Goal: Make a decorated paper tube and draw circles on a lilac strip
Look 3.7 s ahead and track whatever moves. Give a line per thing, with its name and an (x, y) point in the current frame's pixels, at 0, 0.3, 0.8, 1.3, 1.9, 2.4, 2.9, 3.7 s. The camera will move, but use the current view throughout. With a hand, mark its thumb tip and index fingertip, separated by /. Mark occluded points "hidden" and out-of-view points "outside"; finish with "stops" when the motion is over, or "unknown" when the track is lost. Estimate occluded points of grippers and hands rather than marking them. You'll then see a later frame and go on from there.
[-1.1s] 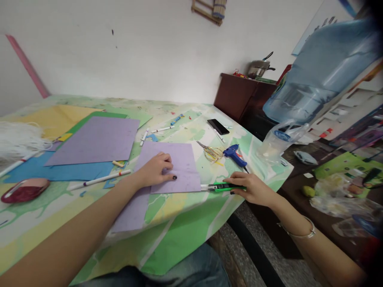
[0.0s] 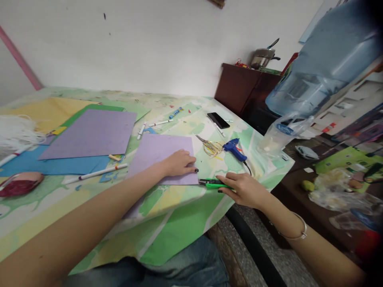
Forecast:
green utility knife: (215, 184) (216, 188) (215, 188) (214, 191) (202, 191) (197, 193) (189, 192) (219, 200)
left hand: (197, 170)/(189, 169) (197, 168)/(189, 169) (199, 167)/(198, 160) (200, 167)/(204, 157) (200, 166)/(204, 158) (200, 166)/(204, 158) (200, 165)/(203, 157) (186, 157)/(191, 147)
right hand: (222, 189)/(216, 178) (224, 195)/(220, 181) (221, 194)/(218, 181) (219, 198)/(218, 186) (208, 198)/(209, 187) (202, 200)/(203, 189) (195, 200)/(197, 191) (228, 206)/(223, 195)

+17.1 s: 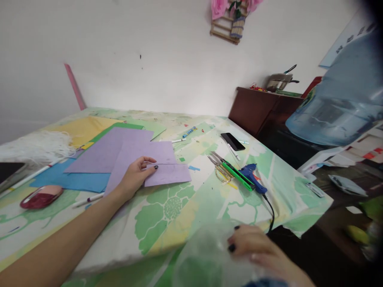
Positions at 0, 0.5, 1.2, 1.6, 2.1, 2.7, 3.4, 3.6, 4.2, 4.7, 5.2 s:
small lilac paper strip: (168, 174) (167, 172) (165, 172) (162, 170) (164, 167) (161, 167) (173, 171) (180, 185) (176, 181) (170, 172) (169, 173)
green utility knife: (235, 174) (235, 174) (236, 173) (222, 161) (191, 147) (200, 155) stops
left hand: (159, 167)/(156, 162) (160, 164)/(156, 164) (157, 157)/(155, 162) (151, 154)/(150, 157) (152, 159)/(150, 158) (147, 157)/(145, 158) (166, 189)/(173, 190) (171, 195)/(179, 192) (174, 194)/(179, 188) (169, 182)/(173, 179) (169, 187)/(172, 178)

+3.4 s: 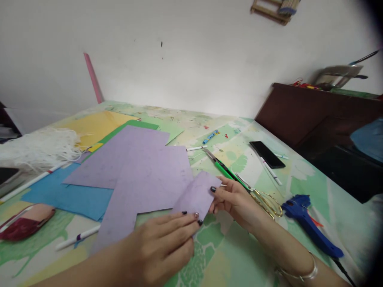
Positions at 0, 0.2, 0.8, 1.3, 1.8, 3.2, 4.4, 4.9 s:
large notched lilac paper sheet: (147, 182) (147, 182) (147, 182) (147, 182) (147, 182) (147, 182) (130, 176) (133, 175)
small lilac paper strip: (194, 201) (202, 222) (196, 211) (188, 196) (188, 199) (196, 209) stops
left hand: (186, 246)/(196, 245) (192, 251)/(203, 243) (195, 244)/(201, 229) (188, 223)/(192, 211) (189, 231)/(191, 211) (186, 228)/(191, 205) (179, 215)/(179, 181) (179, 205)/(178, 179)
right hand: (212, 187)/(210, 185) (208, 196)/(206, 186) (257, 184)/(259, 187) (263, 172)/(259, 173) (280, 174)/(280, 174) (269, 185)/(269, 182) (266, 178)/(269, 177) (265, 181)/(268, 180)

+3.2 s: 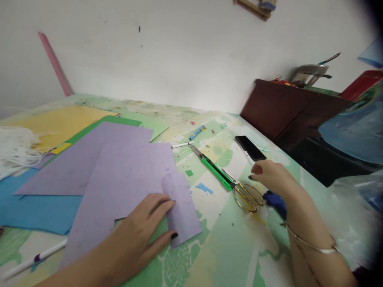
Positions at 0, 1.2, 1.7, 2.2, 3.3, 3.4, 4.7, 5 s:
large notched lilac paper sheet: (123, 183) (103, 180) (106, 178) (116, 169) (106, 172) (109, 167) (69, 150) (75, 152)
white pen with a pale teal cap: (263, 149) (263, 149) (263, 149) (263, 149) (262, 148) hidden hidden (228, 157)
left hand: (171, 229)/(176, 205) (164, 215)/(163, 181) (164, 206)/(162, 178) (173, 146)/(172, 146) (145, 198)/(165, 179) (128, 191)/(144, 170) (133, 162)/(131, 152) (134, 162)/(130, 156)
right hand: (252, 177)/(252, 174) (250, 171)/(252, 169) (249, 173)/(252, 172) (248, 172)/(250, 170) (258, 150)/(260, 146) unknown

